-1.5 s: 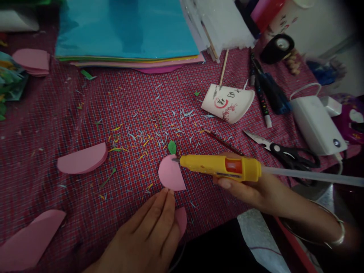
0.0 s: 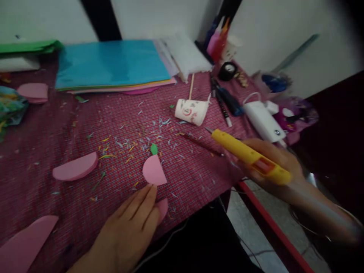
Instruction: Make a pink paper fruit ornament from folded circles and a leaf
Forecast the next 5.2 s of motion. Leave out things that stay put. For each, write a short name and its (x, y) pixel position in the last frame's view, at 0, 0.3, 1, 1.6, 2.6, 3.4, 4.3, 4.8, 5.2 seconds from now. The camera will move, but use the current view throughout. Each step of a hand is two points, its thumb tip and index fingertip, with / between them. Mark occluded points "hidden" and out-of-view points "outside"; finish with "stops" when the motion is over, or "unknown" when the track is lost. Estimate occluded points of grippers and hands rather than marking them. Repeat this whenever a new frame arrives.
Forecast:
yellow hot glue gun: (250, 157) (251, 127) (241, 121) stops
folded pink paper circle: (163, 209) (163, 209) (141, 194) (137, 164) (138, 178) (144, 187) (157, 165) stops
left hand: (149, 216)/(162, 204) (152, 213)/(159, 203) (146, 192)/(142, 188) (136, 167)/(132, 163) (115, 192)/(128, 178) (118, 204)/(138, 188) (132, 191)/(153, 171) (136, 195)/(154, 177) (141, 191)/(150, 179)
right hand: (245, 158)/(240, 143) (257, 133)/(255, 121) (247, 131)/(246, 119) (183, 190)/(171, 188) (183, 189)/(172, 187) (180, 180)/(173, 184) stops

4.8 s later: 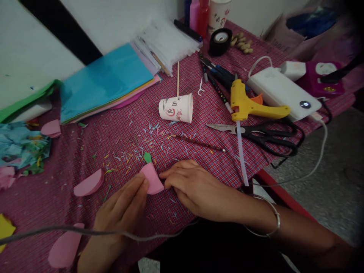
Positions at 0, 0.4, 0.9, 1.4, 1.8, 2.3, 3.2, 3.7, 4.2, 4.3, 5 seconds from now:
left hand: (135, 205)/(148, 187) (138, 201)/(148, 188) (140, 197)/(149, 186) (143, 195)/(151, 186) (138, 201)/(150, 191) (130, 205)/(146, 188) (139, 194)/(147, 187) (142, 184)/(145, 188) (152, 200)/(152, 184) (156, 198)/(154, 184) (152, 191)/(155, 187)
right hand: (174, 187)/(167, 194) (174, 188)/(167, 194) (176, 185)/(167, 191) (175, 188)/(164, 191) (175, 189)/(162, 192) (174, 189)/(161, 191) (171, 191)/(161, 195) (171, 195)/(161, 193) (171, 193)/(163, 194) stops

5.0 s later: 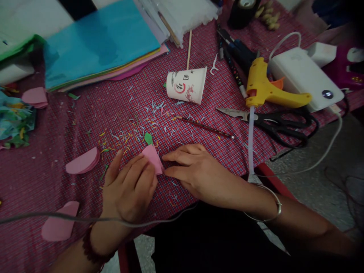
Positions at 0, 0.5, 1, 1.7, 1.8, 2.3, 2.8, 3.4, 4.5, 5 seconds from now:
folded pink paper circle: (152, 159) (143, 152) (150, 160) (150, 159) (150, 158) (150, 158) (146, 155) (151, 161) stops
folded pink paper circle: (82, 161) (82, 161) (82, 161) (82, 161) (82, 161) (82, 161) (82, 161) (88, 160) (91, 154) (91, 145)
left hand: (153, 173)/(156, 169) (134, 152)/(134, 154) (145, 176)/(152, 173) (149, 186)/(159, 177) (150, 187)/(160, 177) (148, 186)/(163, 176) (155, 189)/(165, 175) (78, 171)/(90, 159) (74, 157)/(84, 154) (56, 159)/(57, 157)
right hand: (173, 175)/(165, 176) (172, 176)/(164, 176) (173, 176)/(165, 176) (173, 175)/(164, 175) (174, 175)/(164, 175) (179, 170)/(170, 175) (165, 166)/(144, 156) (175, 169)/(154, 165) (176, 172)/(161, 169) (163, 176)/(145, 167)

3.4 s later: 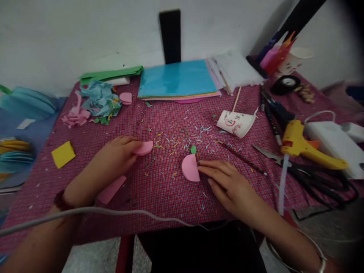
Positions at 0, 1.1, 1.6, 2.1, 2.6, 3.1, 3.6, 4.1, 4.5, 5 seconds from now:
yellow hot glue gun: (300, 145) (300, 145) (300, 145) (300, 145) (300, 141) outside (232, 162) (228, 159) (229, 158) (230, 163)
folded pink paper circle: (143, 148) (143, 145) (164, 139) (200, 175) (163, 159) (156, 161) stops
left hand: (137, 153)/(144, 148) (139, 142)/(142, 143) (156, 139)/(155, 138) (189, 172)/(190, 160) (169, 152)/(175, 149) (171, 193)/(189, 182) (171, 191)/(191, 184) (171, 189)/(191, 179) (173, 189)/(191, 179) (170, 186)/(181, 168)
right hand: (212, 180)/(197, 170) (212, 183)/(199, 176) (210, 179)/(199, 167) (212, 179)/(213, 167) (307, 159)/(307, 135) outside (225, 170)/(227, 171) (222, 166)/(226, 168) (223, 165)/(223, 166) (224, 171)/(225, 170)

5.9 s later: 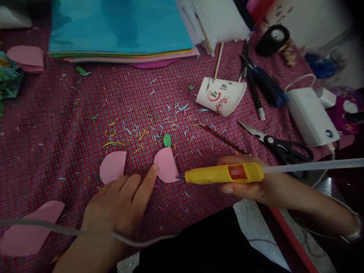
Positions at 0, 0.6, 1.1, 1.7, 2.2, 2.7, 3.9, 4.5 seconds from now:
yellow hot glue gun: (226, 174) (203, 159) (198, 159) (219, 173) (201, 159) hidden (270, 116) (279, 119)
folded pink paper circle: (113, 166) (113, 166) (113, 166) (113, 166) (113, 166) (113, 166) (145, 158) (156, 168)
left hand: (137, 194)/(154, 172) (141, 196)/(158, 180) (139, 196)/(157, 181) (147, 194)/(157, 178) (143, 194)/(158, 180) (145, 195)/(157, 181) (147, 162)/(147, 150) (158, 171)/(157, 156)
right hand: (218, 188)/(224, 183) (196, 173)/(201, 169) (192, 174)/(198, 170) (211, 190)/(220, 182) (192, 172)/(200, 169) unknown

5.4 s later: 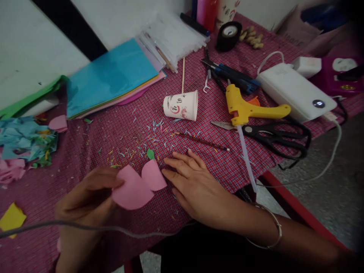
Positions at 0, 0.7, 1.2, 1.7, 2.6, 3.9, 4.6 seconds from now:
folded pink paper circle: (132, 189) (133, 177) (145, 189) (141, 185) (151, 176) stops
left hand: (123, 187)/(122, 183) (125, 189)/(132, 174) (134, 201)/(137, 194) (134, 199)/(136, 188) (131, 204)/(149, 193) (141, 198)/(152, 188) (143, 197)/(154, 187)
right hand: (174, 187)/(161, 174) (175, 187)/(161, 178) (175, 187)/(162, 178) (175, 189)/(162, 179) (174, 188)/(162, 178) (178, 189)/(165, 184) (178, 189)/(161, 184)

